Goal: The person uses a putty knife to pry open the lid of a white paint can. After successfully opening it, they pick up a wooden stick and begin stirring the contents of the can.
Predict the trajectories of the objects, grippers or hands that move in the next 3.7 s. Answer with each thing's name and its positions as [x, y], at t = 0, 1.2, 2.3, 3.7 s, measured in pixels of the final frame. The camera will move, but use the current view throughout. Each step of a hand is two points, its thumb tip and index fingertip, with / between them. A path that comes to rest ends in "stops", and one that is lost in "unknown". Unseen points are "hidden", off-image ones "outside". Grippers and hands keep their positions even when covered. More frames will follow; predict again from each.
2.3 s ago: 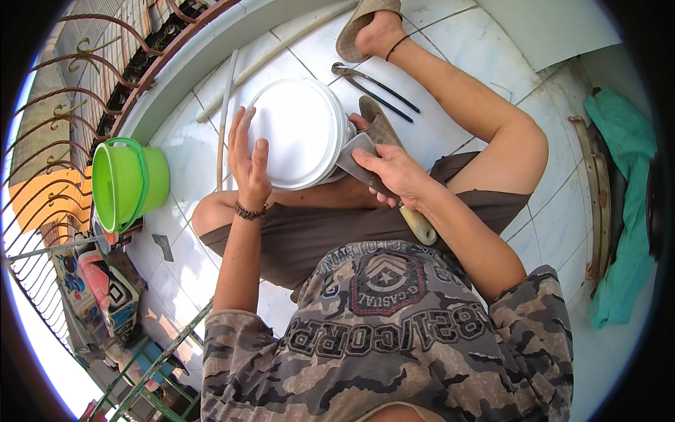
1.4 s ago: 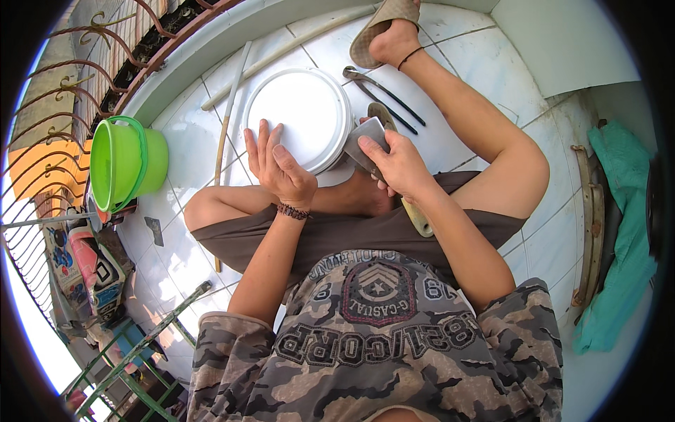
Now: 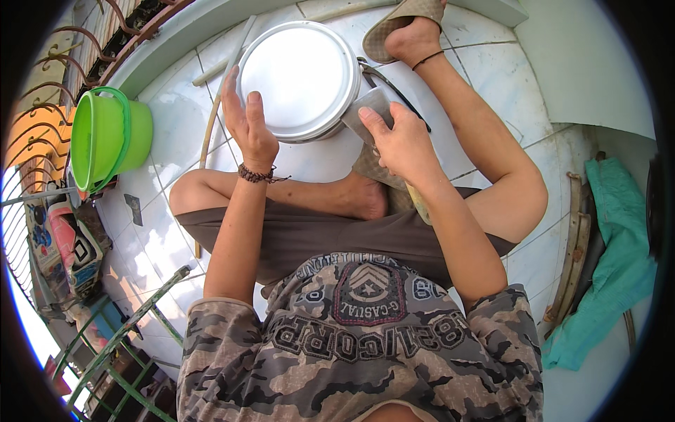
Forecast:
putty knife: [392, 154] [396, 169] [395, 168] [392, 165]
left hand: [253, 92]/[240, 69] [234, 89]/[243, 69] [234, 94]/[245, 72] [377, 84]/[309, 21]
right hand: [363, 112]/[379, 123] [372, 122]/[382, 141] [370, 123]/[379, 144] [364, 111]/[369, 133]

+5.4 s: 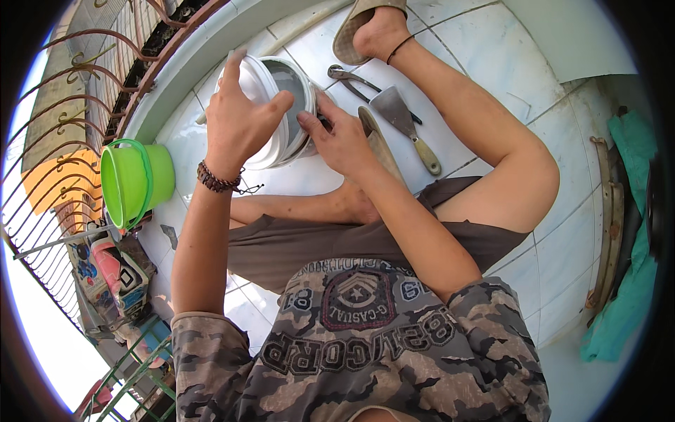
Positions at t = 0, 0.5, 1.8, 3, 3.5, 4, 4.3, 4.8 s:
white paint can lid: [256, 111] [227, 117] [190, 129] [184, 154] [206, 142] [178, 136] [184, 152] [190, 162]
white paint can: [283, 112] [269, 114] [267, 114] [271, 109] [287, 108] stops
left hand: [283, 97]/[242, 56] [236, 105]/[210, 62] [167, 131]/[173, 77] [140, 179]/[152, 154] [179, 187]/[182, 158] [181, 192]/[170, 153] [182, 189]/[176, 162] [188, 205]/[182, 178]
right hand: [302, 115]/[315, 90] [297, 118]/[309, 95] [296, 120]/[309, 99] [327, 110]/[334, 93] [394, 83]/[395, 76] [388, 128]/[382, 119] [365, 177]/[362, 166] [356, 198]/[355, 184]

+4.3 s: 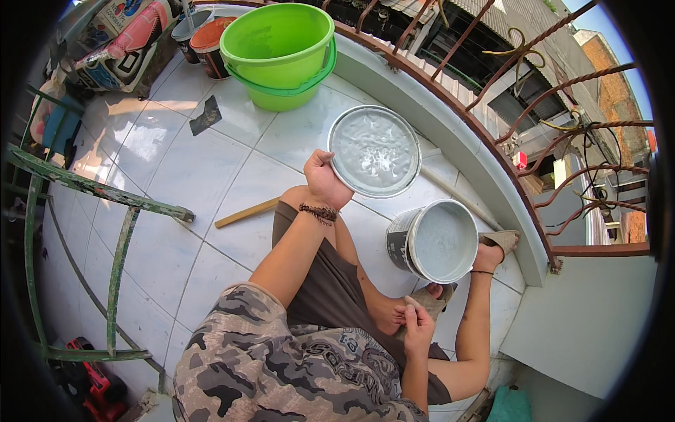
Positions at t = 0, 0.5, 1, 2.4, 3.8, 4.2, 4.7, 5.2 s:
white paint can lid: [373, 151] [345, 147] [373, 145] [474, 266] [482, 277] [480, 277] [519, 293] [506, 285]
wooden stick with gray painted end: [253, 210] [253, 210] [253, 210] [253, 210] [253, 210] [253, 210] [253, 210] [344, 169]
left hand: [329, 154]/[352, 138] [301, 158]/[322, 138] [316, 147]/[343, 131] [432, 255]/[458, 236] [427, 256]/[463, 258] [432, 256]/[465, 257] [415, 231]/[415, 240] [374, 170]/[373, 155]
right hand: [410, 306]/[407, 297] [392, 309]/[392, 299] [398, 305]/[385, 318] [481, 320]/[475, 303] [508, 325]/[507, 299] [509, 323]/[506, 298] [530, 333]/[528, 318] [520, 322]/[518, 309]

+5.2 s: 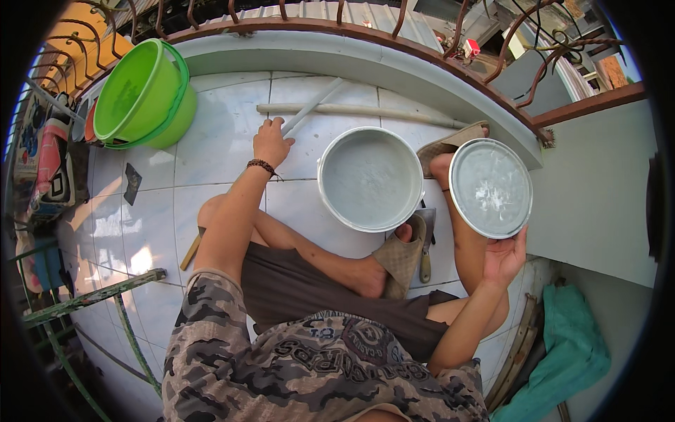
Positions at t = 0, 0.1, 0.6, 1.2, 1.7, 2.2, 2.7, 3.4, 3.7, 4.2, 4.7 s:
white paint can lid: [490, 189] [491, 189] [485, 181] [499, 183] [504, 190] [495, 186] [459, 150] [246, 127] [282, 139] [286, 143] [294, 134]
wooden stick with gray painted end: [264, 153] [258, 160] [252, 166] [221, 159] [221, 183] stops
light gray PVC pipe: [366, 111] [366, 111] [366, 111] [366, 111] [372, 112] [323, 118] [287, 87] [210, 120] [200, 87] [195, 149] [201, 163]
left hand: [289, 138]/[281, 124] [293, 135]/[286, 120] [287, 126]/[284, 129] [230, 135]/[225, 136] [312, 123]/[312, 112] [240, 129]/[227, 150] [190, 167]/[192, 189] [161, 199]/[172, 212] [164, 184]/[177, 209] [185, 199]/[194, 225] [187, 209]/[192, 233]
right hand: [526, 226]/[517, 211] [526, 229]/[518, 213] [524, 224]/[514, 208] [533, 229]/[525, 213] [531, 238]/[526, 222] [524, 231]/[516, 214] [505, 204]/[492, 180] [301, 143]/[295, 142] [317, 155]/[315, 153] [321, 164]/[318, 163] [321, 158]/[320, 156]

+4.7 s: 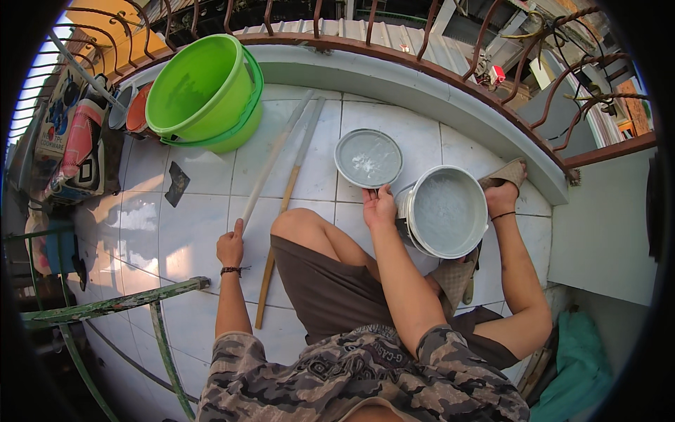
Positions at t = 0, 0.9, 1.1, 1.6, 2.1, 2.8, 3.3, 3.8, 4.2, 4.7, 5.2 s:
wooden stick with gray painted end: [285, 203] [271, 212] [271, 211] [264, 208] [290, 206] [420, 134] [635, 226] [582, 215] [544, 172] [542, 148] [534, 173]
light gray PVC pipe: [264, 174] [247, 186] stops
left hand: [239, 219]/[239, 243] [281, 210]/[271, 209] [274, 210]/[268, 209] [263, 216]/[261, 214] [287, 214]/[286, 208] [479, 199]/[505, 186] [366, 172]/[365, 165] [366, 188]/[365, 188] [374, 188]/[373, 188] [384, 196]/[386, 193] [407, 203]/[407, 192]
right hand: [383, 182]/[380, 179] [388, 169]/[382, 167] [386, 169]/[379, 167] [384, 175]/[376, 176] [365, 172]/[354, 190] [482, 206]/[485, 166] unknown

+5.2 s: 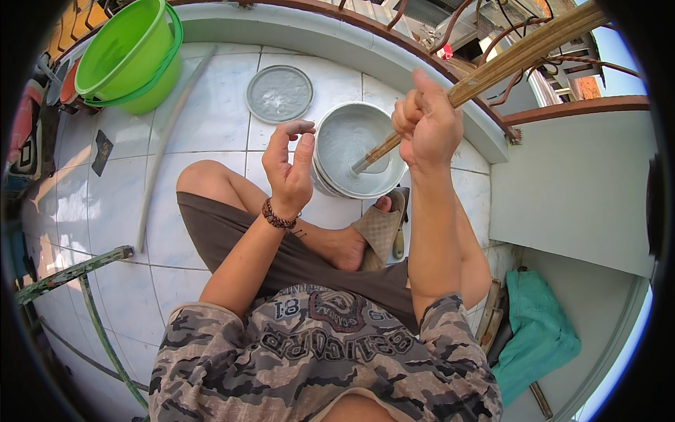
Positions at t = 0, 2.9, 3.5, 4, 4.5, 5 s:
wooden stick with gray painted end: [456, 95] [466, 132] [475, 158] [475, 148] [437, 70] [429, 77]
left hand: [308, 138]/[310, 127] [443, 143]/[436, 153] [440, 163]/[433, 169] [442, 150]/[436, 155] [403, 86]/[388, 106] [400, 110]/[381, 125]

